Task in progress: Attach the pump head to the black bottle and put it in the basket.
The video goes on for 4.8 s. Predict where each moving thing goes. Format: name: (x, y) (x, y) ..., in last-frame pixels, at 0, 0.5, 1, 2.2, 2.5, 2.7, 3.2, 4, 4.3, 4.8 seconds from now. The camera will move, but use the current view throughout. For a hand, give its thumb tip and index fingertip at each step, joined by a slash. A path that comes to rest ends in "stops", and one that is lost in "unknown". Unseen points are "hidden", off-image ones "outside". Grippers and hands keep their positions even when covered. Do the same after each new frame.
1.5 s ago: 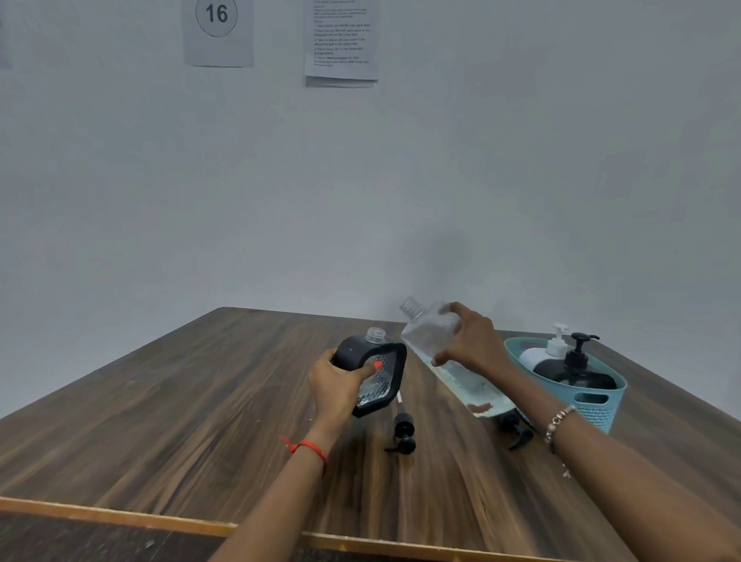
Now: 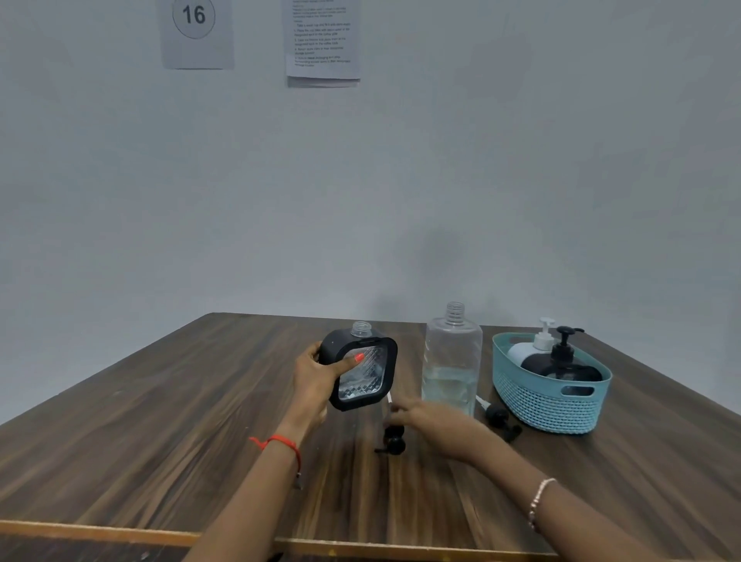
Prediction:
black bottle with clear textured front: (361, 370) (352, 370) (350, 366) (388, 364) (388, 363) (389, 363) (391, 368) (399, 370) stops
black pump head with short tube: (394, 438) (392, 437) (419, 254) (395, 301) (394, 300) (393, 300) (397, 305) stops
left hand: (362, 360)/(343, 344) (351, 359)/(332, 342) (349, 355)/(332, 339) (383, 351)/(372, 332) (384, 349)/(373, 331) (385, 349)/(373, 332) (387, 354)/(375, 338) (393, 357)/(383, 338) stops
right hand: (418, 420)/(381, 415) (399, 422)/(379, 413) (410, 261)/(408, 253) (375, 317)/(402, 319) (390, 321)/(387, 297) (383, 318)/(390, 315) (381, 323)/(386, 312) (384, 327)/(389, 312) (383, 331)/(391, 315) (392, 327)/(388, 317)

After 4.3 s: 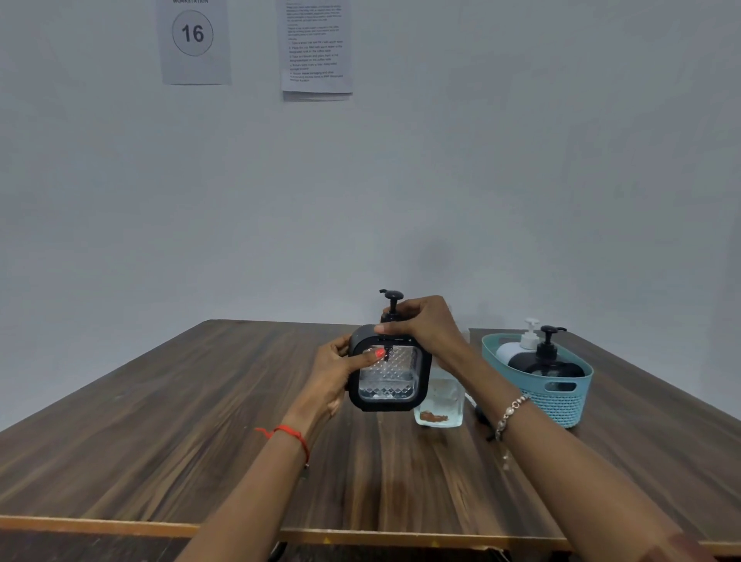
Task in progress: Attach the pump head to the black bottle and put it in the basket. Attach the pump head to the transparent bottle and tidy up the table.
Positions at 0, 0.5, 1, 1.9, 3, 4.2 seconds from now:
black bottle with clear textured front: (389, 370) (388, 372) (398, 374) (528, 284) (517, 320) (519, 346)
black pump head with short tube: (393, 308) (389, 309) (398, 310) (531, 233) (523, 298) (519, 324)
left hand: (383, 357)/(375, 339) (380, 356)/(375, 341) (393, 356)/(385, 344) (526, 275)/(507, 253) (519, 325)/(505, 316) (507, 337)/(501, 342)
right hand: (374, 331)/(381, 317) (382, 328)/(378, 318) (387, 323)/(390, 312) (537, 277)/(543, 240) (537, 330)/(531, 309) (561, 338)/(547, 331)

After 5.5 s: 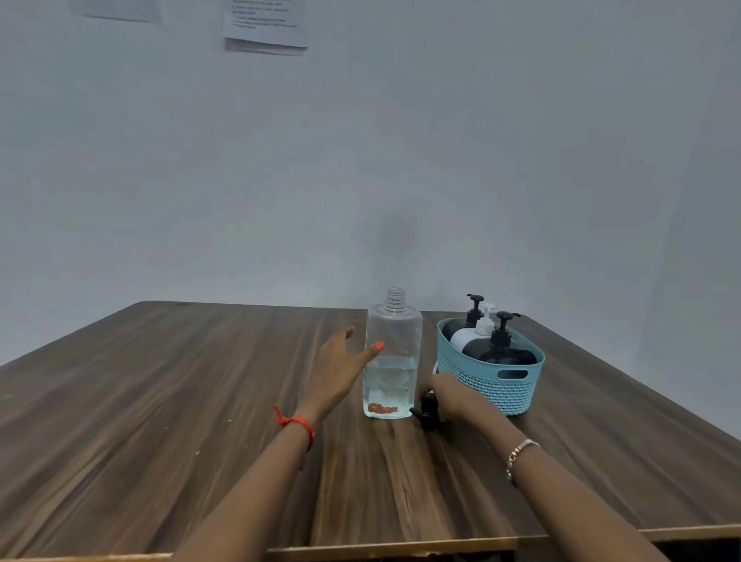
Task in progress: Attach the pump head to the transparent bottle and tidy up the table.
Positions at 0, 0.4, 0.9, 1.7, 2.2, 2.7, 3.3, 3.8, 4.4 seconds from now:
black pump head with long tube: (428, 409) (444, 333) (494, 137) (463, 159) (396, 275) (398, 282) stops
left hand: (382, 341)/(353, 326) (382, 343)/(354, 319) (396, 338)/(379, 314) (394, 336)/(380, 314) (402, 332)/(383, 312) stops
right hand: (437, 406)/(423, 399) (440, 345)/(432, 331) (473, 138)/(472, 144) (445, 163)/(445, 167) (383, 283)/(385, 290) (388, 293)/(390, 282) (387, 299)/(395, 280) (379, 296)/(395, 288) (386, 297)/(388, 284)

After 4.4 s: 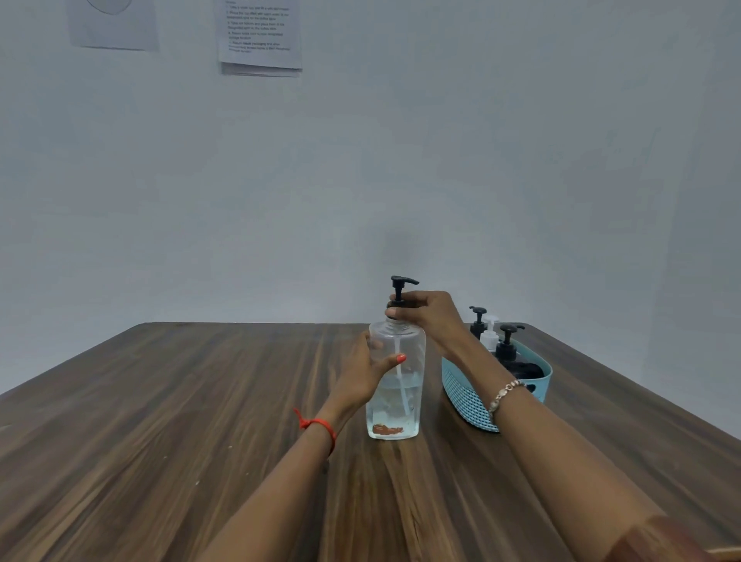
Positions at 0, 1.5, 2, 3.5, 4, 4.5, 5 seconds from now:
tall transparent bottle: (396, 378) (397, 380) (396, 380) (399, 323) (424, 297) (429, 307) (429, 307)
black pump head with long tube: (398, 301) (400, 303) (398, 305) (402, 264) (426, 257) (430, 272) (430, 267)
left hand: (405, 351)/(384, 331) (405, 351)/(387, 330) (406, 350)/(391, 330) (391, 320)/(393, 315) (419, 298)/(410, 288) (425, 308)/(416, 299) (436, 307)/(420, 306)
right hand: (387, 314)/(389, 300) (382, 313)/(388, 305) (396, 280)/(397, 275) (412, 319)/(410, 311) (432, 294)/(438, 292) (440, 304)/(442, 302) (445, 304)/(451, 313)

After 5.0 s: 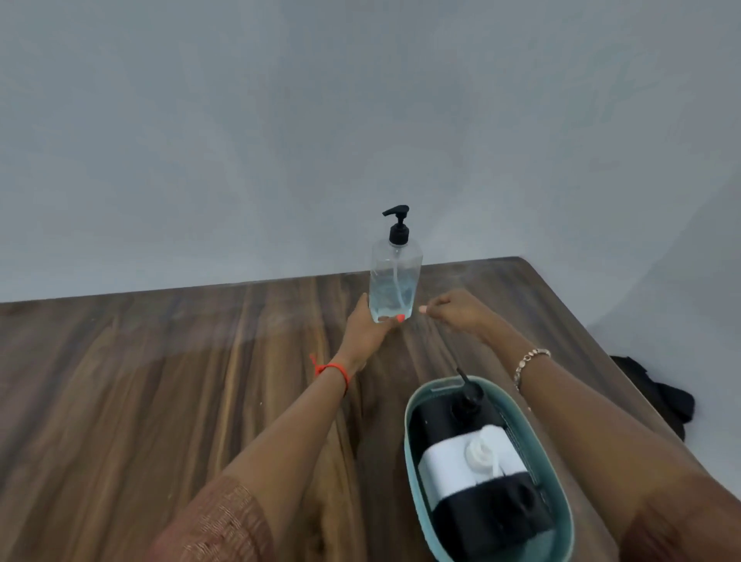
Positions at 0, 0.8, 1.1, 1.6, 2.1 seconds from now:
black bottle with clear textured front: (452, 419) (439, 426) (329, 423) (203, 448) (195, 455)
black pump head with short tube: (469, 396) (459, 407) (339, 402) (206, 426) (196, 435)
teal plastic basket: (486, 481) (467, 479) (360, 471) (251, 495) (247, 500)
left hand: (404, 315)/(379, 296) (409, 459)/(421, 450) (285, 465)/(302, 471) (146, 502)/(173, 498) (148, 532)/(145, 487)
right hand: (419, 309)/(427, 322) (511, 457)/(500, 453) (404, 447)/(395, 439) (289, 460)/(278, 465) (290, 500)/(282, 479)

